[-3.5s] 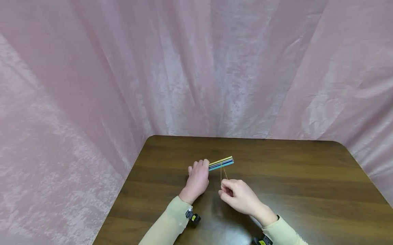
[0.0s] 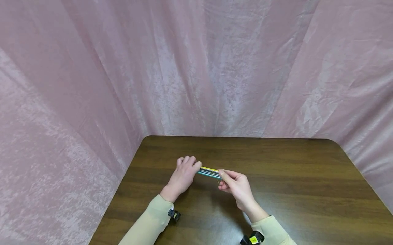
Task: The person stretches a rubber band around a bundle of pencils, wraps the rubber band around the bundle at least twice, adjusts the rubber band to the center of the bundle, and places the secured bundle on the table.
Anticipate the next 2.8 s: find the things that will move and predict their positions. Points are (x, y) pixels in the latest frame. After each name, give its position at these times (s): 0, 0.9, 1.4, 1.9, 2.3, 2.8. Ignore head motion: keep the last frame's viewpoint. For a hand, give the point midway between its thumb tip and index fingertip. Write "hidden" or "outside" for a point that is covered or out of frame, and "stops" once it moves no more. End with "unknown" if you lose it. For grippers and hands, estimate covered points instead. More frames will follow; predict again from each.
bundle of colored pencils: (206, 171) (210, 173) (210, 172) (215, 173) (219, 172) (225, 172)
yellow rubber band: (218, 178) (220, 173) (220, 173) (225, 174) (230, 173) (233, 172)
left hand: (194, 167) (200, 170) (199, 170) (204, 171) (208, 170) (214, 170)
right hand: (217, 172) (217, 172) (219, 172) (225, 174) (229, 174) (229, 172)

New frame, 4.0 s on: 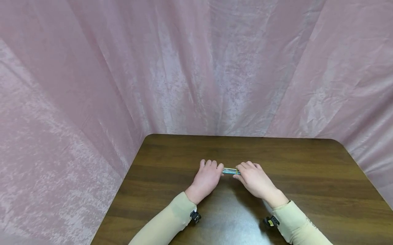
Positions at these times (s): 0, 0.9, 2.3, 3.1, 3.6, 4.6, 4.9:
right hand: (233, 173) (232, 174) (233, 176) (229, 176) (226, 176) (235, 174) (235, 173)

